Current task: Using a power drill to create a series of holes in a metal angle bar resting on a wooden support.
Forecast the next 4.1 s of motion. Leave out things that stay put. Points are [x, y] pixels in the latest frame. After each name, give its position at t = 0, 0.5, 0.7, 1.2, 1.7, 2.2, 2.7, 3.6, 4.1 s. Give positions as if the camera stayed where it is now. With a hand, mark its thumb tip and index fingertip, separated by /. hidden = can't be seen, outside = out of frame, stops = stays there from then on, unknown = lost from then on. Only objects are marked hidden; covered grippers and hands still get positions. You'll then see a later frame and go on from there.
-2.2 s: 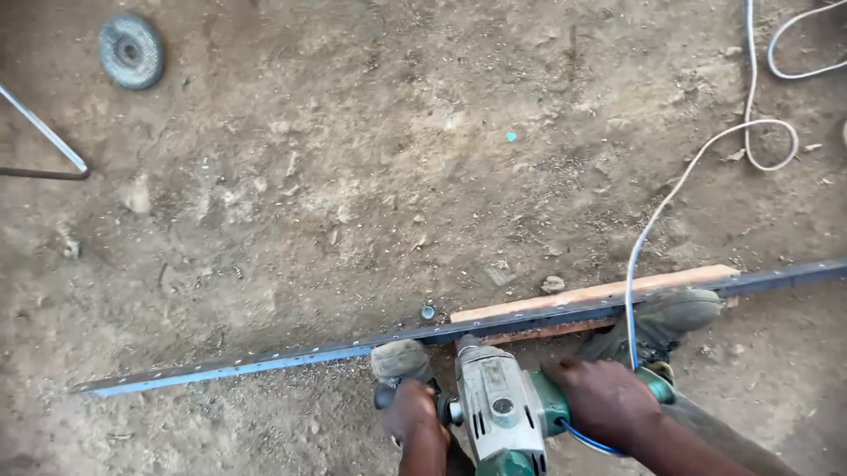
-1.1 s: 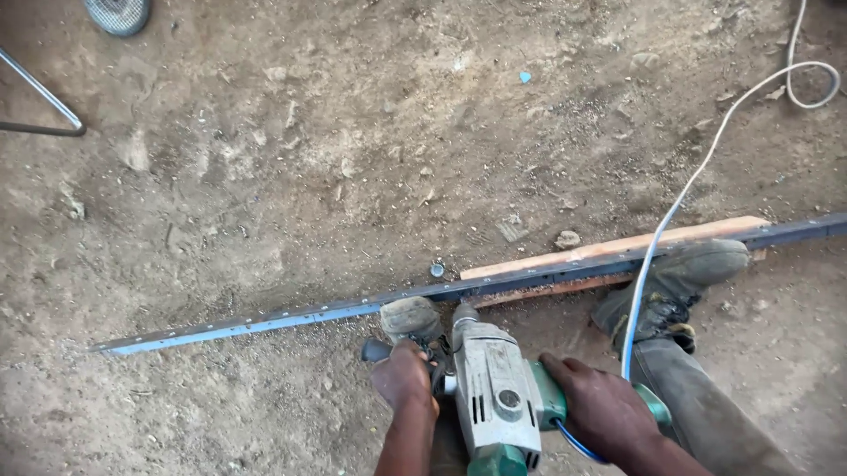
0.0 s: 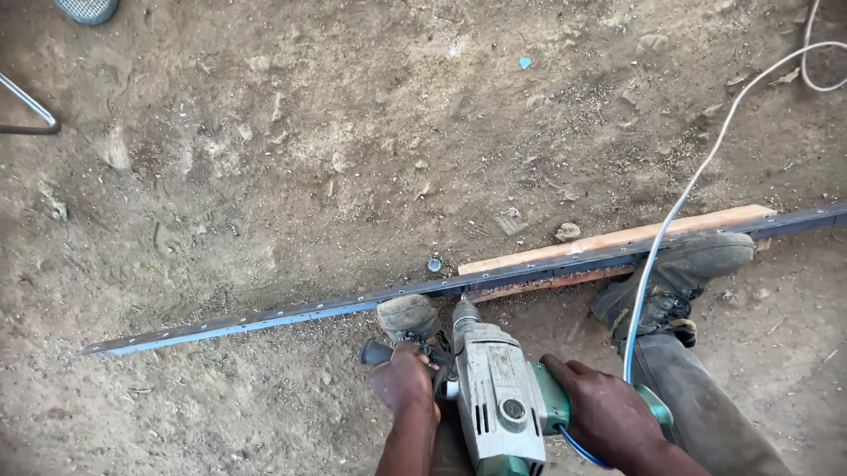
grey and green power drill: [500, 394] [496, 389] [491, 386] [502, 385] [499, 384] [497, 388] [490, 376] [503, 389] [508, 384]
left hand: [414, 352]/[408, 358] [402, 350]/[403, 352] [404, 355]/[409, 352] [406, 353]/[402, 346] [391, 342]/[380, 341] [404, 347]/[400, 348] [395, 343]/[398, 344] [407, 356]/[406, 345] [407, 351]/[414, 340]
right hand: [566, 401]/[543, 355] [565, 390]/[544, 353] [571, 394]/[554, 362] [571, 396]/[545, 355] [559, 370]/[542, 338] [565, 389]/[545, 348] [559, 376]/[538, 339] [576, 412]/[550, 359] [560, 400]/[543, 355]

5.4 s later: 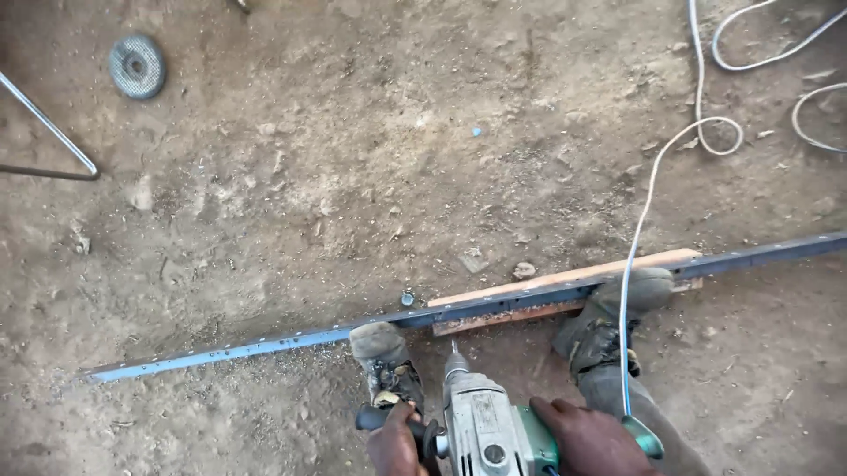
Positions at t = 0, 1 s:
grey and green power drill: [484, 431] outside
left hand: [409, 402]/[416, 414] outside
right hand: [567, 449]/[534, 409] outside/[682, 461]

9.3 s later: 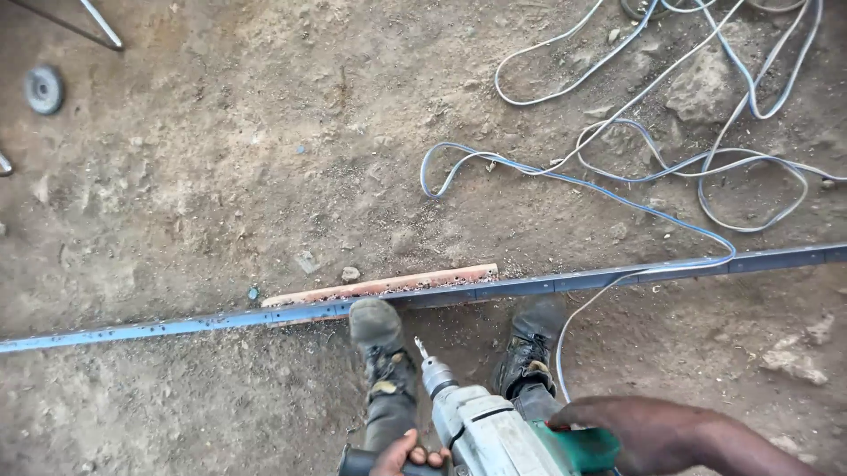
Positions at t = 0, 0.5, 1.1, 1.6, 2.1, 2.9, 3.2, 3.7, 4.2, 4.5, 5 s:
grey and green power drill: [503, 436] [461, 424] [495, 375] [507, 378] [485, 378] [503, 357] [500, 358] [509, 343] [506, 340] [511, 343] [539, 370]
left hand: [409, 434]/[418, 457] [385, 374]/[380, 384] [428, 325]/[431, 334] [443, 331]/[448, 337] [409, 353]/[413, 361] [435, 329]/[444, 337] [423, 344]/[434, 348] [440, 319]/[450, 324] [439, 305]/[446, 310] [444, 302]/[448, 306] [475, 383]/[481, 384]
right hand: [585, 464]/[552, 428] [524, 456]/[508, 423] [556, 400]/[545, 362] [573, 398]/[558, 364] [565, 391]/[558, 373] [581, 374]/[559, 358] [582, 365]/[559, 346] [580, 351]/[563, 338] [570, 355]/[563, 351] [570, 357]/[568, 358] [605, 371]/[593, 337]

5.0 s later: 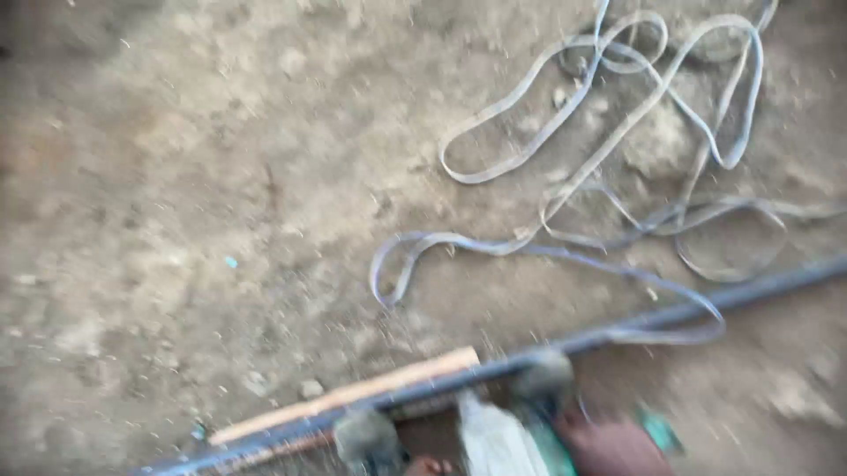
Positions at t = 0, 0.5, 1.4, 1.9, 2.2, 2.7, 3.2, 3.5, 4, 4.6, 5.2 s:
grey and green power drill: [503, 444] outside outside outside outside outside outside outside [455, 475] [461, 463] outside
left hand: [441, 461]/[447, 462] [386, 443]/[393, 457] [369, 445]/[368, 446] [373, 453]/[372, 453] [375, 456]/[373, 454] [369, 466]/[366, 462] [370, 462]/[372, 458] [363, 460]/[366, 460] [361, 457]/[363, 459] [377, 450]/[382, 453] outside
right hand: [570, 451]/[549, 409] [541, 472]/[533, 461] outside/[510, 466] outside/[513, 462] outside/[510, 458] [521, 465]/[502, 433] [526, 450]/[521, 435] [530, 454]/[525, 443] [510, 444]/[506, 435] [528, 456]/[518, 440] outside

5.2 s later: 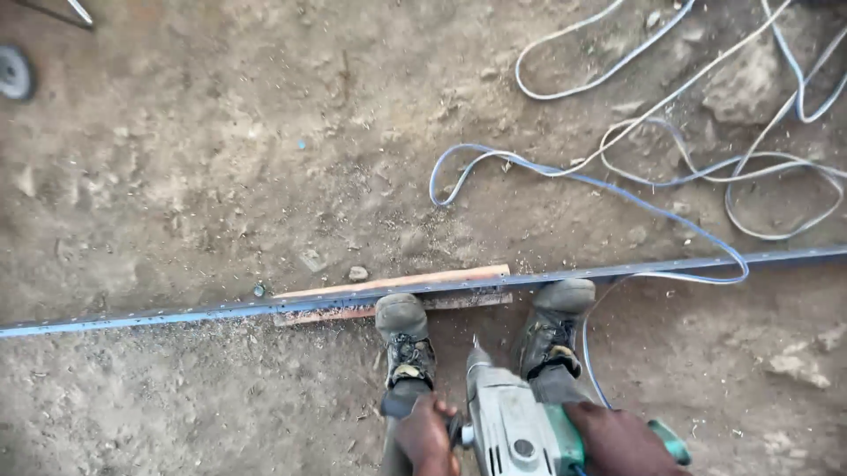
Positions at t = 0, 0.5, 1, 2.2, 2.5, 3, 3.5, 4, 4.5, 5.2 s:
grey and green power drill: [510, 427] [476, 433] [422, 384] [424, 383] [428, 381] [424, 381] [436, 370] [418, 404] [410, 385] [411, 385]
left hand: [438, 396]/[437, 398] [406, 392]/[409, 404] [368, 336]/[363, 333] [359, 357]/[363, 342] [361, 351]/[362, 341] [367, 352]/[369, 352] [378, 347]/[383, 350] [357, 363]/[355, 361] [351, 348]/[348, 345] [353, 351]/[349, 348]
right hand: [592, 453]/[569, 425] [544, 443]/[534, 425] [483, 404]/[469, 371] [484, 385]/[476, 359] [488, 376]/[476, 350] [489, 378]/[480, 360] [483, 360]/[483, 358] [481, 412]/[476, 394] [473, 395]/[466, 384] [470, 394]/[463, 379]

